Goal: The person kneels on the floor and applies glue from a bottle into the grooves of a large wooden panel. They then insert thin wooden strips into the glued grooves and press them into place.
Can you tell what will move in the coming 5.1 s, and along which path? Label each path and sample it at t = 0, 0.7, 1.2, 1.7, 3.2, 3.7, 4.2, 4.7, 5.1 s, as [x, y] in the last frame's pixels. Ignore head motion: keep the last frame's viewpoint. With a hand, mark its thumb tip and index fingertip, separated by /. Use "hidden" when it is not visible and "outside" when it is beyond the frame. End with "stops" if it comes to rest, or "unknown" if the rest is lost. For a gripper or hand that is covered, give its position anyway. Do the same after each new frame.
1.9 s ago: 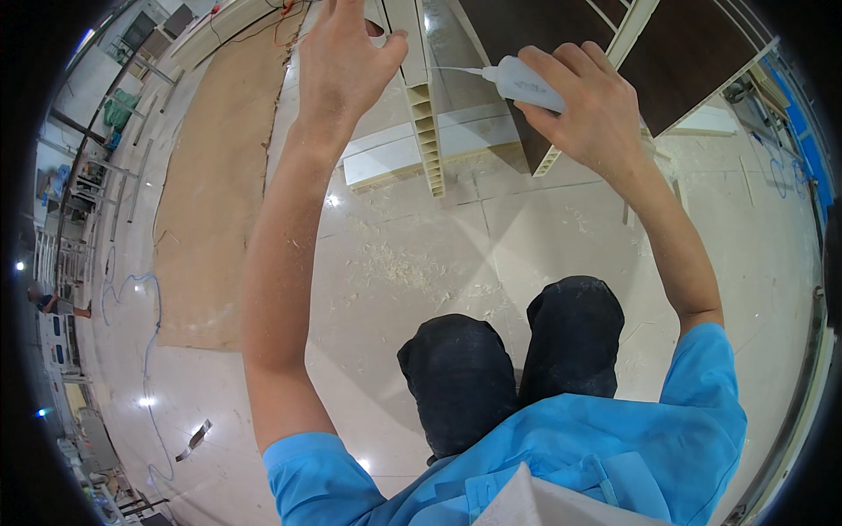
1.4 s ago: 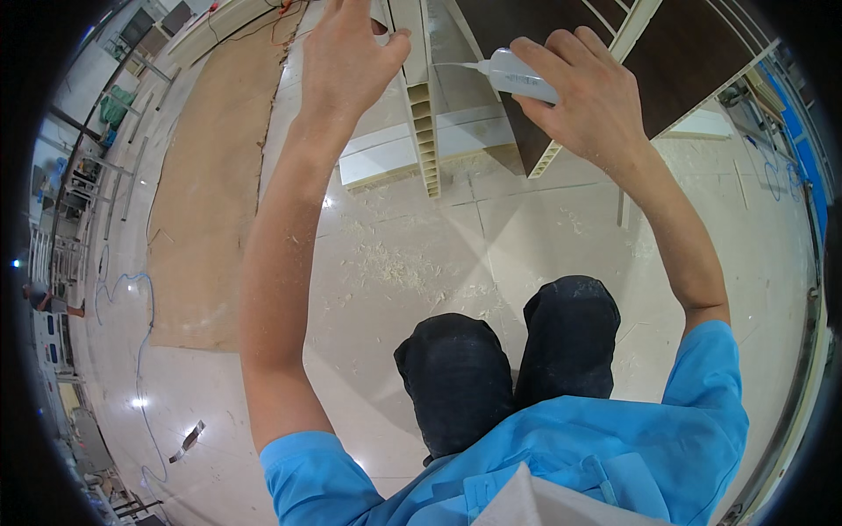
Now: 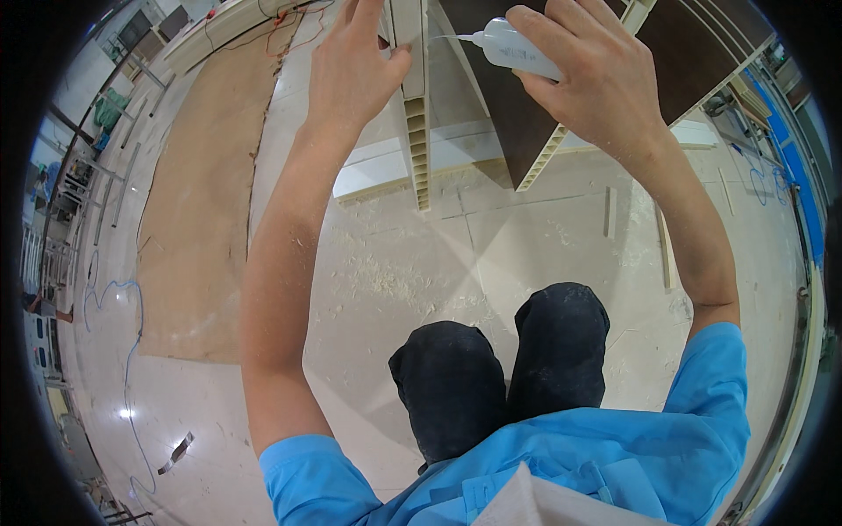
white plastic glue bottle: [520, 49] [526, 21] [528, 7] [573, 51] [554, 174] [557, 176] [556, 182] [578, 146] [594, 66]
left hand: [401, 43]/outside [404, 41]/outside [407, 42]/outside [398, 42]/outside [399, 48]/outside [397, 49]/outside [399, 46]/outside [396, 50]/outside [404, 55]/[340, 23]
right hand: [535, 57]/[529, 30] [544, 26]/outside [546, 7]/outside [562, 62]/[580, 16] [540, 186]/[556, 159] [541, 188]/[560, 161] [542, 196]/[559, 168] [561, 160]/[581, 131] [581, 79]/[585, 52]

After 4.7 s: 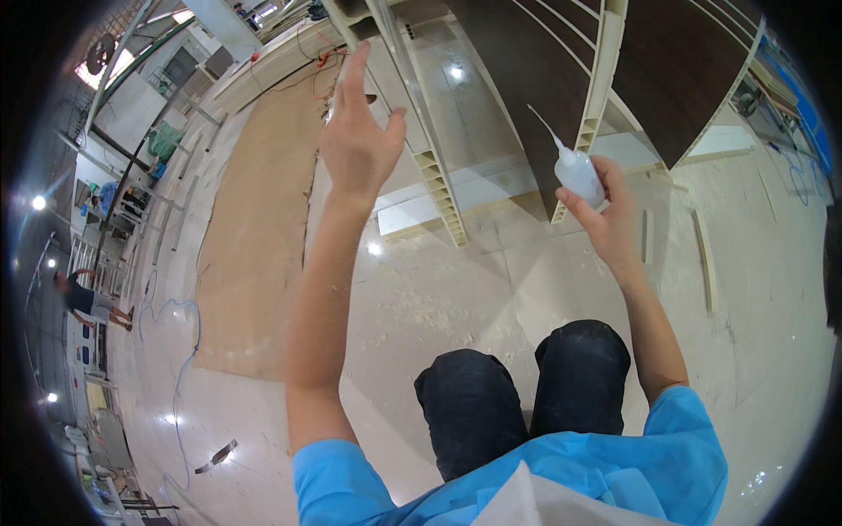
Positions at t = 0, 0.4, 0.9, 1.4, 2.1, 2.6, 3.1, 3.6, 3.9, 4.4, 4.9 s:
white plastic glue bottle: [579, 178] [559, 100] [515, 19] outside [420, 3] hidden hidden hidden [406, 2] [532, 122] [580, 191]
left hand: [397, 112]/[359, 51] [406, 114]/[348, 91] [412, 111]/[385, 105] [411, 111]/[394, 104] [410, 113]/[393, 107] [410, 113]/[391, 107] [410, 113]/[391, 107] [410, 114]/[391, 107] [410, 113]/[391, 106] [404, 110]/[387, 104] [399, 109]/[382, 107]
right hand: [561, 195]/[582, 162] [540, 119]/[554, 86] [488, 36]/outside [464, 13]/outside outside outside outside unknown

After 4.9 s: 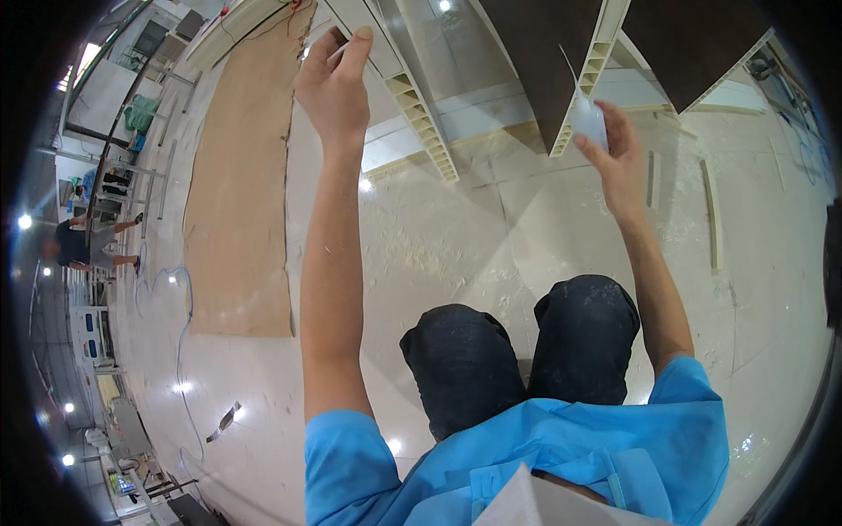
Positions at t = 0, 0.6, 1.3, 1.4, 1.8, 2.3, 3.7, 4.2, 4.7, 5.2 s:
white plastic glue bottle: [588, 124] [564, 215] [562, 208] [560, 217] [556, 229] [563, 227] [565, 228] [607, 238] [645, 229] [669, 228]
left hand: [364, 30]/[347, 32] [363, 36]/[346, 34] [371, 32]/[328, 15] [371, 33]/[307, 10] [366, 27]/outside [368, 28]/outside [370, 32]/outside [552, 234]/[566, 207] [490, 256]/[492, 236] [568, 278]/[578, 260]
right hand: [578, 135]/[594, 104] [558, 226]/[570, 205] [553, 220]/[568, 194] [551, 228]/[566, 203] [547, 242]/[560, 218] [554, 238]/[568, 215] [552, 237]/[567, 221] [596, 243]/[611, 229] [630, 230]/[646, 223] [653, 234]/[671, 230]

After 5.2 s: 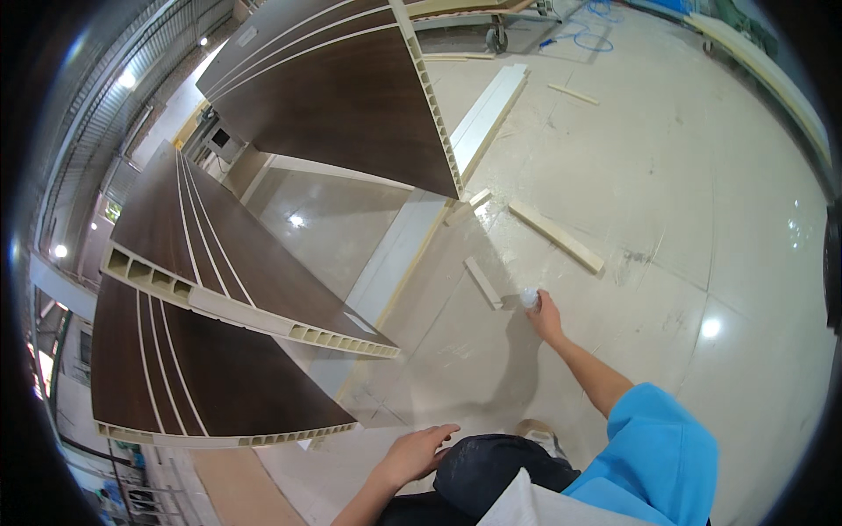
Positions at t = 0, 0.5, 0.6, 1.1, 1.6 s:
short pale wooden strip: [483, 283] [483, 283] [483, 283] [482, 275] [489, 199]
left hand: [447, 452]/[450, 431] [484, 435]/[490, 406] [471, 432]/[478, 406] [451, 437]/[464, 412] [455, 420]/[454, 399]
right hand: [527, 311]/[538, 290] [512, 336]/[520, 324] [499, 326]/[509, 308] [471, 294]/[481, 294] [537, 307]/[557, 283]

